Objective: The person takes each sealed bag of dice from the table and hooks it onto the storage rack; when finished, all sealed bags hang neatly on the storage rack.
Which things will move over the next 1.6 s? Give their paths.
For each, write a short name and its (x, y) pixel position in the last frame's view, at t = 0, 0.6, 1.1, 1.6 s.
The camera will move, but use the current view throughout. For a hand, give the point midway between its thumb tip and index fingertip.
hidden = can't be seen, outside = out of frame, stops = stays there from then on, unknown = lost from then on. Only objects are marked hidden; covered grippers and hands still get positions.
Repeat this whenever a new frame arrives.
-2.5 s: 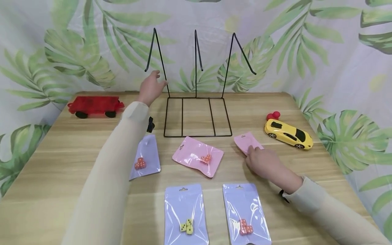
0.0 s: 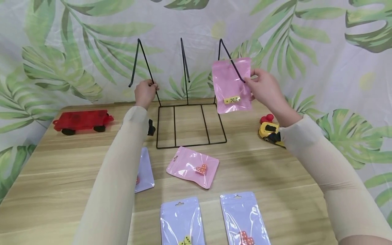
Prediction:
pink bag with yellow dice: (232, 86) (225, 71) (223, 67) (223, 67)
right hand: (235, 80) (230, 67) (227, 63) (231, 82)

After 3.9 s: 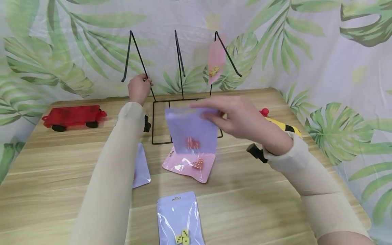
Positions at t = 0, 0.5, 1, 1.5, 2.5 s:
purple bag with red dice: (192, 131) (178, 94) (186, 93) (179, 74) (173, 55)
right hand: (190, 113) (176, 76) (183, 74) (180, 58) (177, 39)

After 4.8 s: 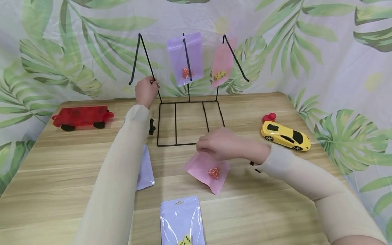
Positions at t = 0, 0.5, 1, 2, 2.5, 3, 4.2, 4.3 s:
pink bag with red dice: (208, 169) (234, 118) (244, 101) (228, 72) (226, 68) stops
right hand: (194, 152) (233, 98) (245, 79) (232, 53) (229, 49) (247, 67) unknown

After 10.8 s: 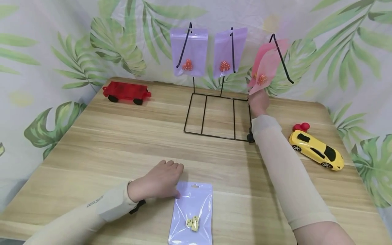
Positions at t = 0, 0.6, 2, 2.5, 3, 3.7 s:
purple bag with yellow dice: (192, 214) (192, 213) (183, 127) (179, 94) (179, 85) (185, 65)
left hand: (172, 185) (178, 188) (165, 119) (161, 74) (163, 61) (170, 41)

